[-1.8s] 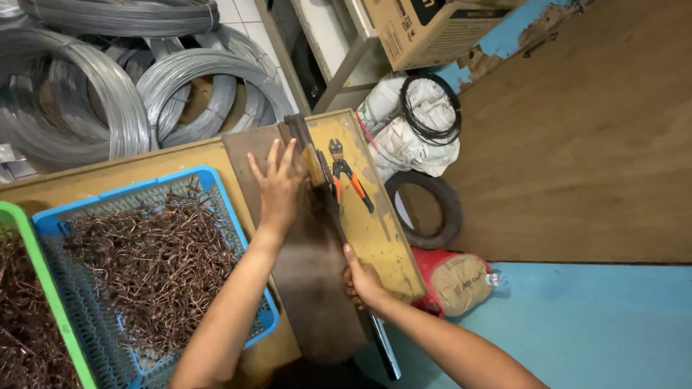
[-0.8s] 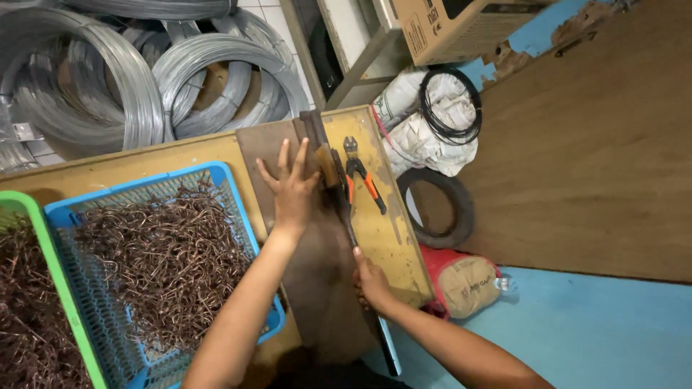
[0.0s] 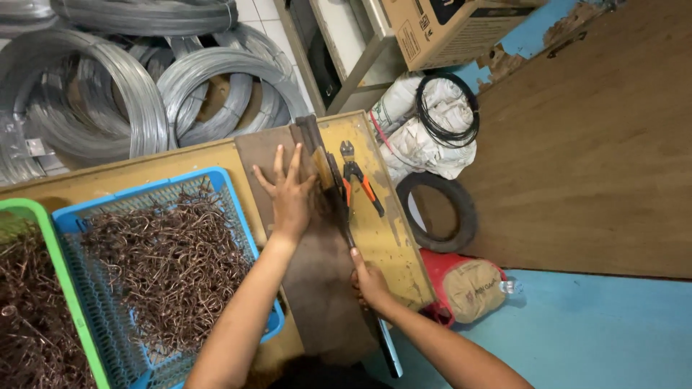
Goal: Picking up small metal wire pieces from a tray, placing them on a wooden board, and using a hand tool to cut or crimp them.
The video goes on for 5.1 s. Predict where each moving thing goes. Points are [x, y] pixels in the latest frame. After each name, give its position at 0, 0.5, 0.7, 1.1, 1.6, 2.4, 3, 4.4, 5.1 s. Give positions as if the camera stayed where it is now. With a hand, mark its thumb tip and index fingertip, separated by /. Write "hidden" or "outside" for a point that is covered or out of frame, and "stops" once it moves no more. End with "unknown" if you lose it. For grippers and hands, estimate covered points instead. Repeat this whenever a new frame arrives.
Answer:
long metal press lever: [353, 247] [353, 248] [353, 248] [356, 251] [370, 263] [376, 262] [376, 265] [356, 250] [344, 288]
left hand: [318, 183]/[318, 179] [317, 183]/[317, 181] [316, 184]/[316, 181] [319, 185]/[317, 182] [317, 189]/[317, 183] [315, 192]/[314, 186] [312, 182]/[314, 193] [241, 276]/[237, 270] outside
right hand: [351, 251]/[351, 286] [353, 252]/[350, 287] [352, 251]/[350, 287] [353, 264]/[366, 270] [358, 256]/[371, 268] [363, 252]/[375, 267] [360, 250]/[370, 266] [353, 259]/[359, 261] outside/[66, 381]

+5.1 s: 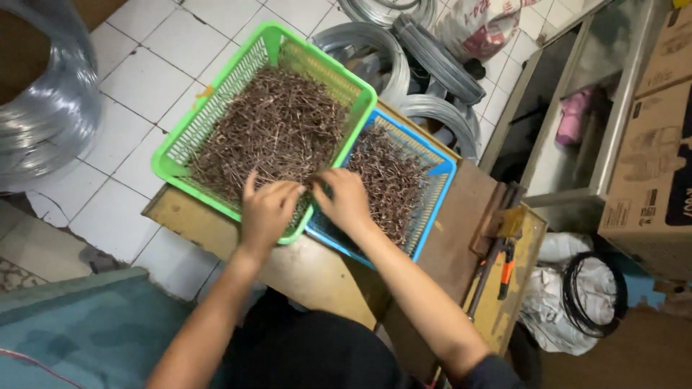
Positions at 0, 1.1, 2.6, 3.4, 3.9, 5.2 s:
long metal press lever: [477, 299] [477, 299] [546, 319] [506, 308] [479, 301] [471, 290]
small copper wire piece: hidden [394, 226] [480, 225] [491, 232] [488, 233] hidden
left hand: [303, 190]/[302, 186] [379, 228]/[385, 223] [472, 220]/[471, 221] [490, 227]/[492, 226] [487, 228]/[489, 229] [499, 226]/[500, 228]
right hand: [311, 188]/[313, 180] [410, 225]/[406, 230] [535, 302]/[528, 312] [495, 307]/[486, 312] [479, 308]/[448, 310] [474, 295]/[447, 313]

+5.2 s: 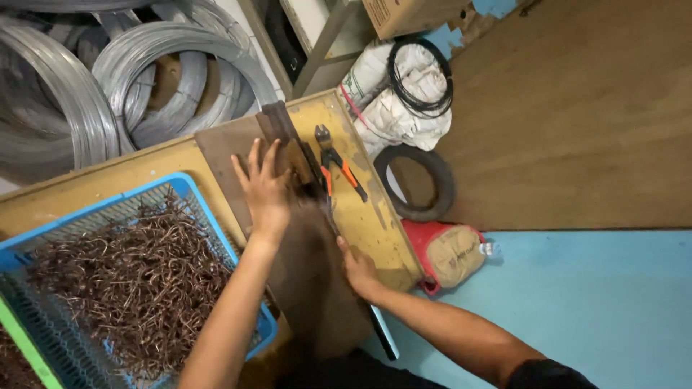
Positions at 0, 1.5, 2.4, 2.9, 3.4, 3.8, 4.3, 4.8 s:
long metal press lever: [336, 233] [368, 254] [344, 244] [344, 254] stops
small copper wire piece: hidden [300, 182] [279, 256] [285, 298] [186, 311] hidden hidden hidden
left hand: [292, 172]/[295, 171] [296, 184]/[295, 177] [273, 267]/[268, 262] [276, 311]/[271, 308] [174, 333]/[170, 330] [168, 350]/[165, 340] outside outside
right hand: [341, 239]/[342, 261] [355, 247]/[364, 253] [340, 253]/[348, 249] [302, 290]/[297, 265] [194, 297]/[192, 285] [188, 288]/[191, 281] outside outside

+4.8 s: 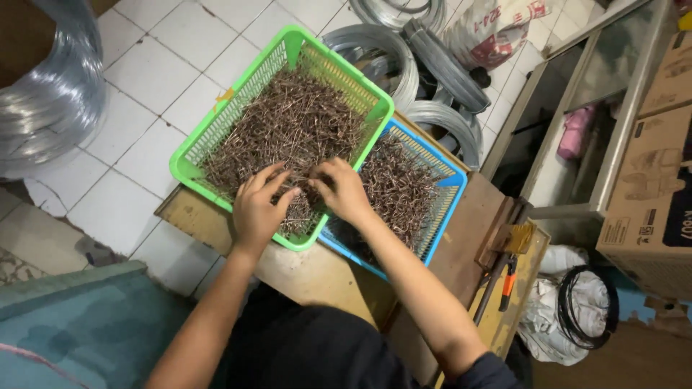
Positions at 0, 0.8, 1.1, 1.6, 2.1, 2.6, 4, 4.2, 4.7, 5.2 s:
long metal press lever: [480, 306] [480, 306] [480, 306] [479, 313] [512, 329] [517, 329] [497, 322] [495, 321] [486, 318] [502, 308]
small copper wire piece: [302, 180] [428, 245] [467, 270] [487, 240] [490, 237] [485, 236] [498, 243] [500, 242] [505, 242] hidden
left hand: [298, 191]/[291, 174] [432, 248]/[433, 243] [459, 269]/[460, 268] [480, 236]/[477, 235] [481, 233]/[477, 234] [477, 230]/[471, 231] [495, 240]/[494, 240] [500, 240]/[498, 239] stops
right hand: [310, 183]/[315, 178] [428, 243]/[424, 243] [464, 268]/[456, 266] [474, 321]/[470, 327] [507, 328]/[510, 333] [511, 331]/[511, 335] [491, 326]/[491, 333] [488, 325]/[488, 332] [484, 322]/[470, 323] [507, 310]/[479, 335]

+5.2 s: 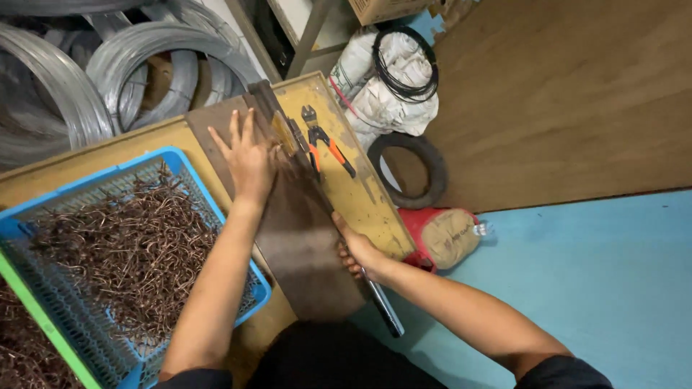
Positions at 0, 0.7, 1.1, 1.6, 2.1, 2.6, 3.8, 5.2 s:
long metal press lever: [331, 213] [328, 211] [327, 209] [327, 211] [329, 217] [354, 221] [343, 222] [330, 232]
small copper wire piece: hidden hidden hidden hidden hidden [284, 152] [278, 188] [175, 276]
left hand: [280, 150]/[274, 145] [275, 154]/[281, 154] [273, 148]/[281, 146] [280, 146]/[278, 140] [283, 148]/[278, 146] [282, 153]/[279, 150] [271, 192]/[267, 188] [162, 296]/[158, 292]
right hand: [335, 210]/[342, 251] [334, 216]/[340, 247] [331, 213]/[340, 247] [329, 218]/[336, 249] [328, 224]/[334, 241] [341, 221]/[357, 226] [336, 228]/[348, 228] [189, 258]/[186, 246]

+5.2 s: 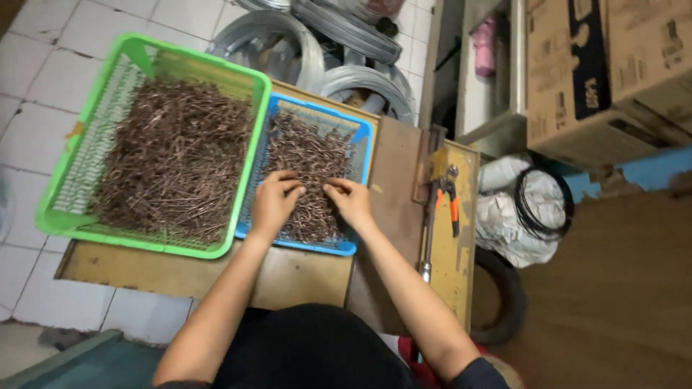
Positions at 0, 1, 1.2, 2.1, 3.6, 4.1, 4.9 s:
small copper wire piece: hidden hidden hidden hidden [392, 208] [419, 198] [416, 168]
left hand: [303, 189]/[302, 186] [182, 211]/[173, 199] [178, 206]/[175, 197] [167, 194]/[166, 186] [375, 210]/[383, 205] [408, 200]/[411, 199] [408, 168]/[411, 166]
right hand: [325, 187]/[328, 180] [208, 190]/[199, 182] [208, 191]/[207, 184] [202, 185]/[202, 176] [408, 207]/[403, 212] [431, 225]/[435, 228] [432, 251]/[443, 251]

